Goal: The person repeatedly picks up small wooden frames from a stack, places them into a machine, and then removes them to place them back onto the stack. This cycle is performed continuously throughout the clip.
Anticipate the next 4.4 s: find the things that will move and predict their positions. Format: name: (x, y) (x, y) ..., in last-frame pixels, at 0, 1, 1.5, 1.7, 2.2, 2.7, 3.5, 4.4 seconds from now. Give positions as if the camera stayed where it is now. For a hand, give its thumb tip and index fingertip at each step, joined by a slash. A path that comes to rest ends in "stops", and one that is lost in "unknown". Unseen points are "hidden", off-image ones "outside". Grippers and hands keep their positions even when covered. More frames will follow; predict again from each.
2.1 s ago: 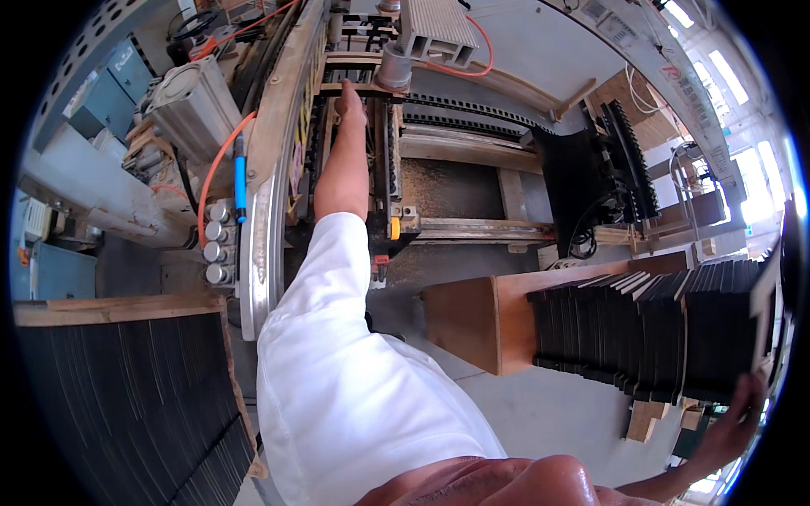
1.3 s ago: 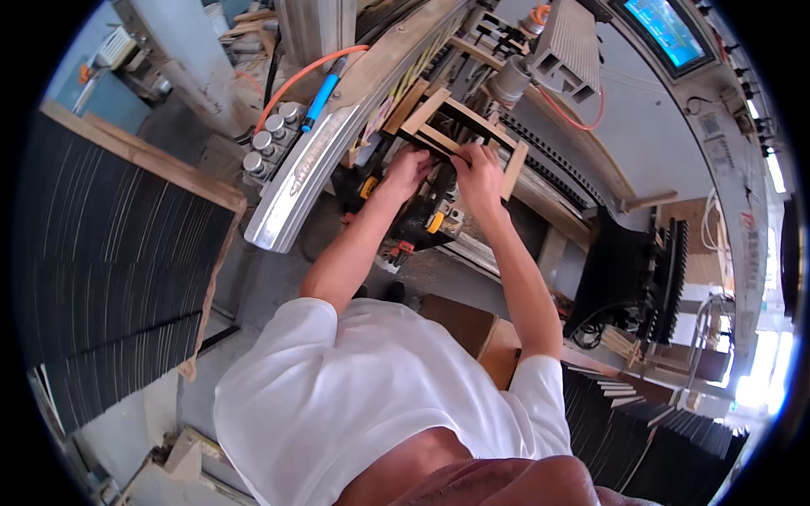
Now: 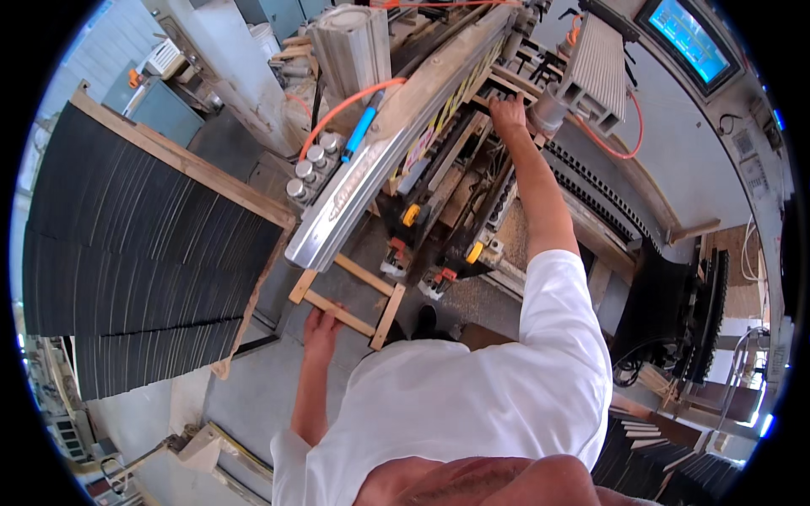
small wooden frame: (348, 297) (358, 298) (352, 297) (352, 310) (347, 310) (280, 329) (65, 424) (63, 319)
small wooden frame: (509, 96) (505, 90) (484, 89) (484, 87) (502, 85) (513, 90) hidden hidden
left hand: (331, 311)/(333, 300) (344, 305)/(346, 301) (341, 303)/(340, 300) (345, 311)/(344, 309) (339, 316)/(340, 315) (268, 359)/(267, 348) unknown
right hand: (503, 112)/(501, 105) (496, 106)/(495, 101) (486, 101)/(484, 96) (491, 100)/(487, 95) (498, 99)/(491, 93) (494, 100)/(495, 94) (330, 348)/(328, 341) (397, 345)/(400, 341)

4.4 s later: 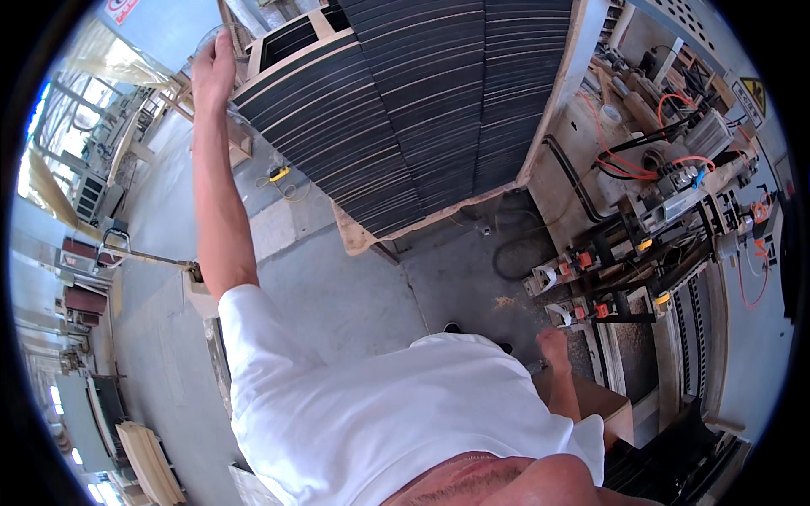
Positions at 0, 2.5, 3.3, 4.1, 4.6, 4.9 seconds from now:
small wooden frame: hidden (693, 238) (674, 242) (585, 285) (548, 275) (538, 272)
small wooden frame: hidden hidden (691, 250) (702, 224) (708, 211) (707, 209)
left hand: (235, 38)/(230, 46) (692, 226)/(683, 225) (671, 251)/(673, 249) (579, 288)/(579, 281) (541, 273)/(540, 270) (535, 271)/(532, 268)

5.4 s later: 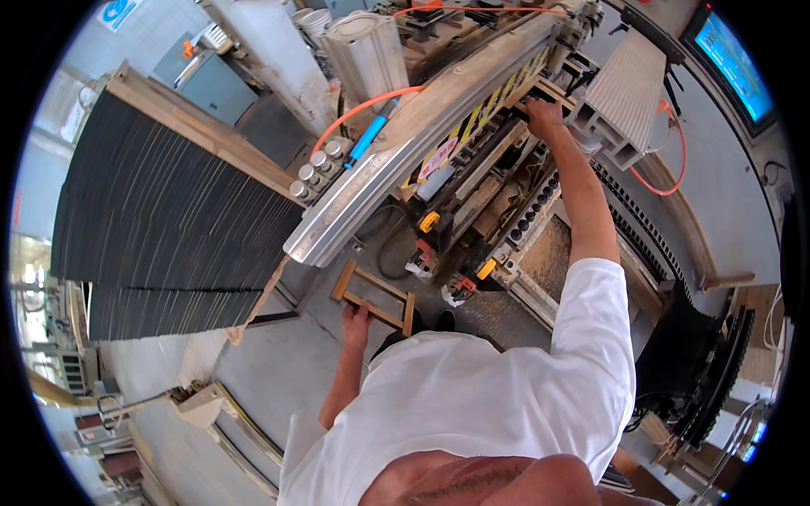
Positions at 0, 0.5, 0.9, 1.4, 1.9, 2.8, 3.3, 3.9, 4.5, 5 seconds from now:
small wooden frame: (375, 297) (356, 298) (214, 330) (80, 298) (91, 264) hidden hidden hidden hidden hidden
small wooden frame: (544, 101) (553, 102) (564, 102) hidden hidden (546, 140) (546, 140) (569, 123) (508, 171) (482, 186)
small wooden frame: hidden hidden hidden hidden hidden hidden hidden hidden (543, 198) (520, 171)
left hand: (365, 303)/(366, 301) (343, 309)/(342, 307) (191, 360)/(189, 346) (72, 315)/(77, 307) (69, 305)/(76, 285) (297, 306)/(313, 297) (514, 178)/(520, 185) (544, 112)/(543, 128) (504, 196)/(508, 194) (481, 201)/(488, 197)
right hand: (538, 119)/(536, 110) (542, 111)/(544, 107) (550, 110)/(553, 102) (413, 241)/(412, 230) (367, 304)/(366, 294) outside unknown

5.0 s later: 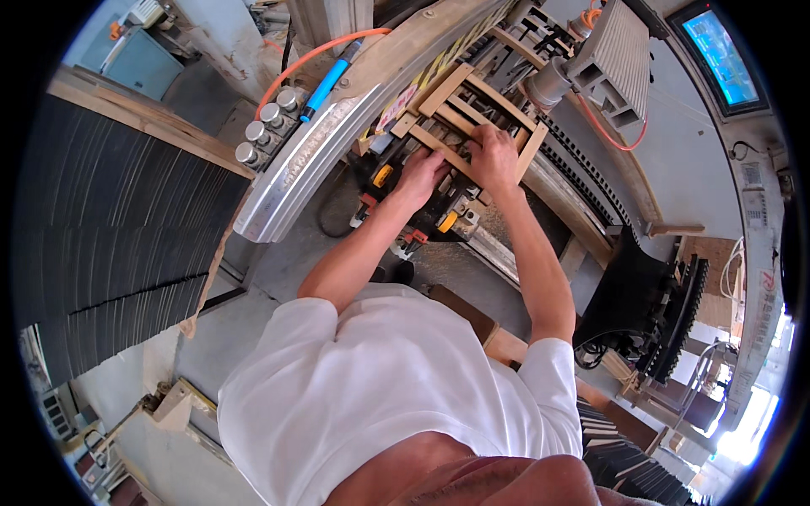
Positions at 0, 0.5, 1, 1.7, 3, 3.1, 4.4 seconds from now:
small wooden frame: (449, 137) (407, 224) (350, 246) (332, 257) (163, 390) (134, 403) hidden
small wooden frame: (482, 121) (491, 97) (510, 64) (507, 57) (513, 60) (511, 58) hidden
left hand: (439, 151)/(445, 148) (360, 246)/(366, 232) (321, 267)/(326, 258) (315, 273)/(318, 267) (157, 385)/(151, 368) (126, 416)/(120, 396) (157, 338)/(152, 335)
right hand: (474, 143)/(479, 135) (477, 113)/(478, 105) (492, 76)/(490, 69) (495, 67)/(494, 61) (500, 62)/(501, 56) (499, 59)/(501, 53) (434, 360)/(444, 351)

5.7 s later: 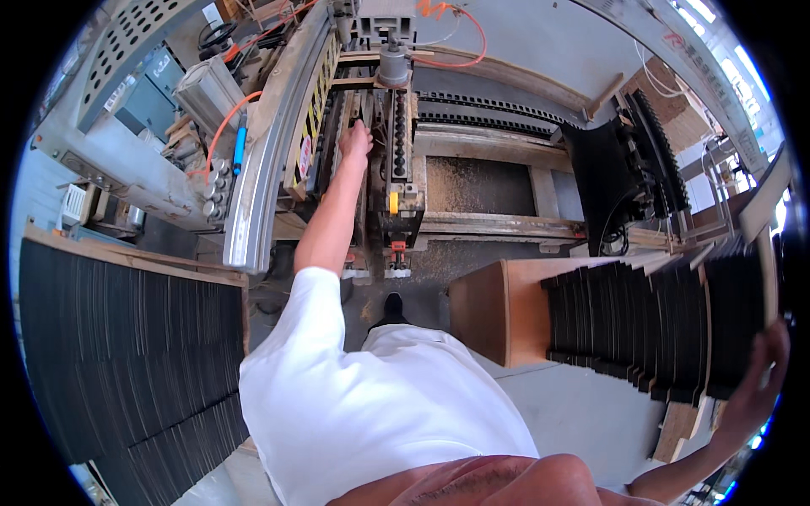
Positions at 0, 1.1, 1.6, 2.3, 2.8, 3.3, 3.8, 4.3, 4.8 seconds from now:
small wooden frame: (363, 71) (361, 132) (359, 183) (319, 286) (317, 295) (328, 284) (329, 287) (302, 327) outside
small wooden frame: hidden (369, 128) (359, 110) (358, 88) (358, 69) (355, 67) (351, 68) stops
left hand: (362, 119)/(364, 125) (367, 162)/(367, 154) (355, 215)/(355, 204) (318, 313)/(320, 304) (323, 321)/(322, 315) (333, 309)/(333, 306) (333, 311)/(332, 308) (317, 349)/(311, 345) outside

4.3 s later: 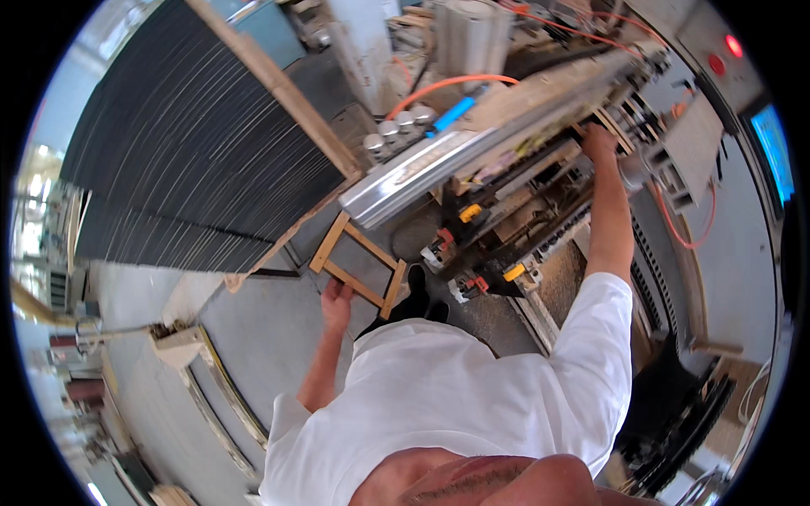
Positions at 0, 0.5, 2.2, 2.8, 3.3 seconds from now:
small wooden frame: (358, 263) (133, 285) hidden hidden hidden
small wooden frame: (604, 133) (611, 143) (614, 153) stops
left hand: (350, 280)/(351, 272) (115, 317)/(118, 297) (429, 276)/(428, 282) (568, 178)/(567, 188) (603, 143)/(598, 154)
right hand: (594, 142)/(596, 136) (607, 121)/(614, 120) unknown

